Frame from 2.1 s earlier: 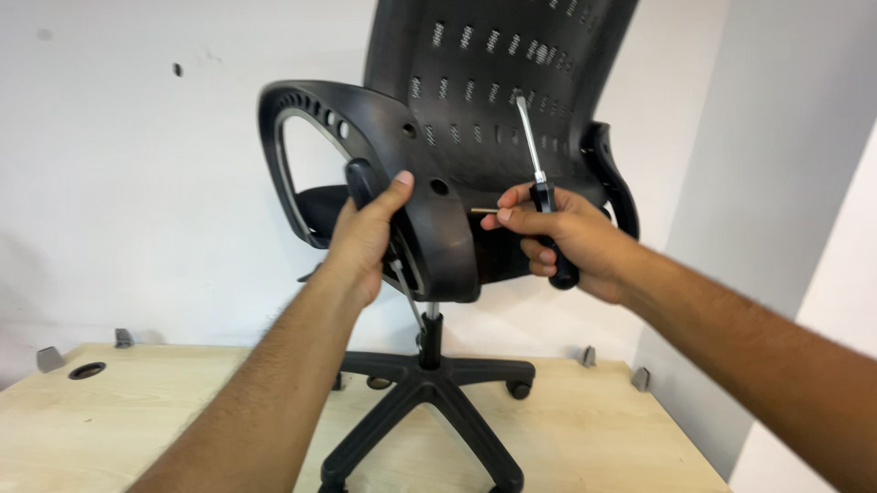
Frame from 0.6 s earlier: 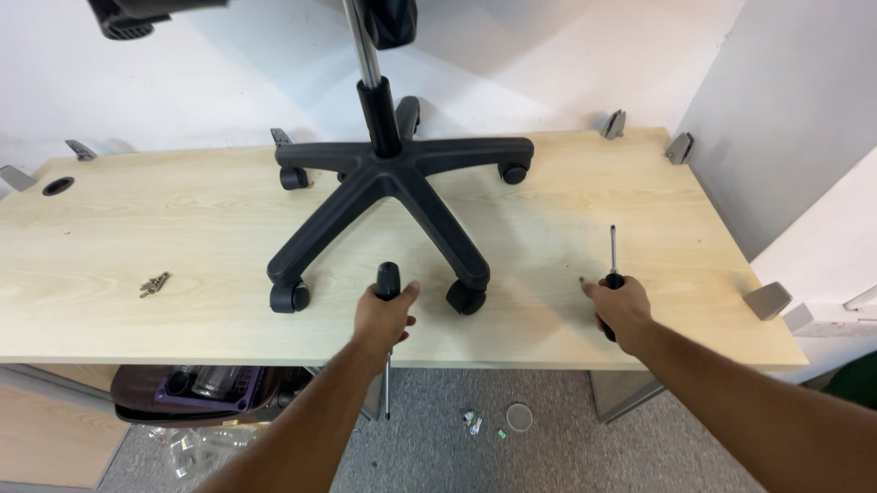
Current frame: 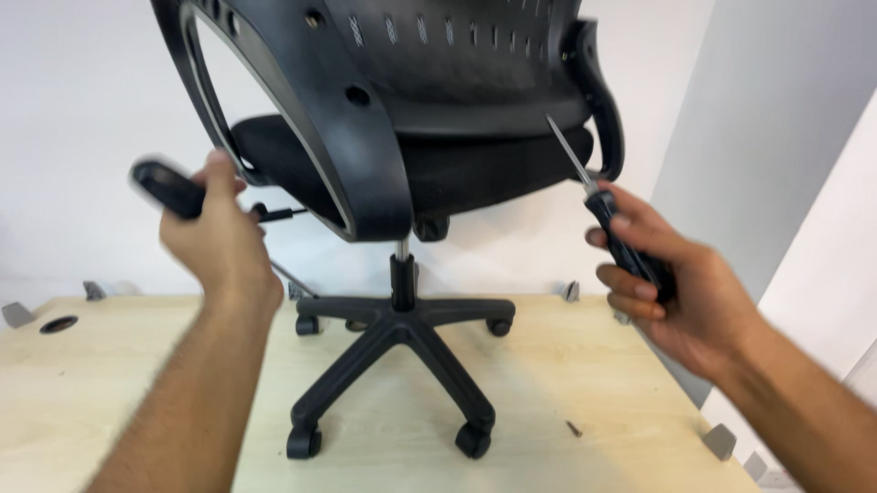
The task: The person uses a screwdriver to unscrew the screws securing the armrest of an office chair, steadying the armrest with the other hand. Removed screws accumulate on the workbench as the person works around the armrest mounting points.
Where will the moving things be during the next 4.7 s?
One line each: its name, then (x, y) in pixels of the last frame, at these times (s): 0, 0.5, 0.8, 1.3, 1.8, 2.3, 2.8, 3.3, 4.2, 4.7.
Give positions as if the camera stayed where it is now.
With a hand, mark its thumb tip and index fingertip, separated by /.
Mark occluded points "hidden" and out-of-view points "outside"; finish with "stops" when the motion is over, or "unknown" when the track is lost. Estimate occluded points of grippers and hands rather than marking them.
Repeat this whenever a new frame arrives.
black-handled screwdriver with hex collar: (219, 226) (237, 140) (235, 130) (231, 140) (227, 142) (227, 138) (228, 137) (230, 142) (228, 149) (239, 144)
black-handled screwdriver with white lettering: (607, 212) (389, 42) (389, 35) outside (362, 7) outside (371, 15) outside (331, 11) (347, 21)
metal screw: (312, 21) (290, 28) (292, 17) (283, 19) (277, 21) (268, 16) (275, 20) (263, 15) (252, 13) (246, 5)
left hand: (221, 158)/(225, 178) (255, 12)/(262, 60) (254, 10)/(251, 52) (252, 17)/(249, 61) (251, 20)/(248, 64) (248, 20)/(248, 61) (251, 22)/(248, 62) (251, 20)/(248, 64) (239, 20)/(252, 76) (248, 23)/(178, 41)
right hand: (621, 228)/(590, 192) (401, 46)/(404, 40) (415, 18)/(424, 48) (400, 18)/outside (367, 7)/(392, 30) outside (405, 51)/(382, 11) outside/(372, 30) (333, 35)/(334, 10) outside/(348, 40)

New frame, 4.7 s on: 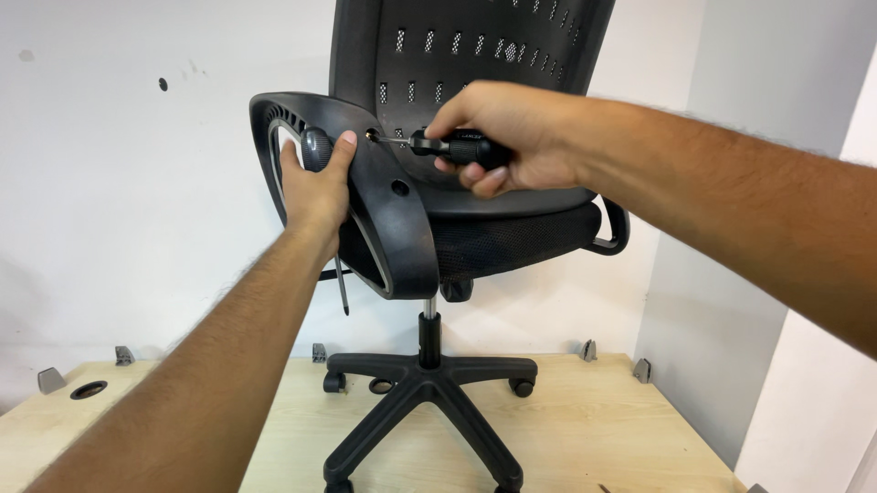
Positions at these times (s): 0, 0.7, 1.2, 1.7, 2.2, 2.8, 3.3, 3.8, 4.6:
black-handled screwdriver with hex collar: (329, 219) (335, 225) (333, 224) (333, 224) (337, 224) (224, 205) (261, 196) (309, 175) (330, 163)
black-handled screwdriver with white lettering: (438, 145) (435, 141) (436, 147) (438, 144) (436, 138) (463, 171) (466, 179) (451, 171) (444, 156)
left hand: (351, 137)/(289, 146) (365, 158)/(320, 135) (361, 159)/(315, 136) (360, 158)/(312, 137) (361, 166)/(314, 147) (208, 175)/(231, 201) (293, 196)/(278, 195) (348, 134)/(354, 182) (372, 156)/(317, 142)
right hand: (432, 132)/(436, 156) (449, 164)/(431, 134) (443, 133)/(448, 153) (449, 139)/(459, 147) (455, 167)/(433, 131) (469, 162)/(462, 186) (470, 174)/(465, 195) (469, 159)/(463, 182) (460, 144)/(455, 168)

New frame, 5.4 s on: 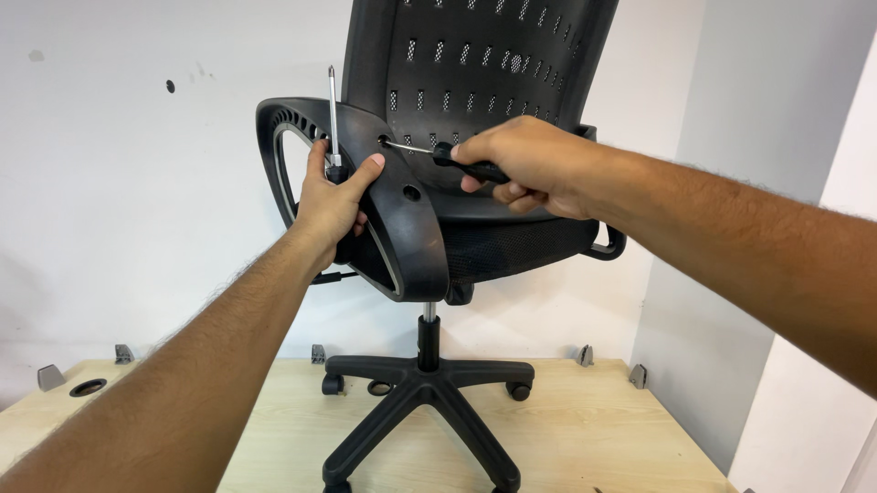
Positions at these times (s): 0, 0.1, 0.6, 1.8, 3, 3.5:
black-handled screwdriver with white lettering: (449, 155) (449, 155) (432, 128) (453, 129) (451, 123) (443, 134)
right hand: (460, 156)/(460, 167) (458, 150)/(464, 173) (446, 142)/(442, 131) (455, 128)/(460, 138) (460, 91)/(463, 117) (455, 139)/(458, 120)

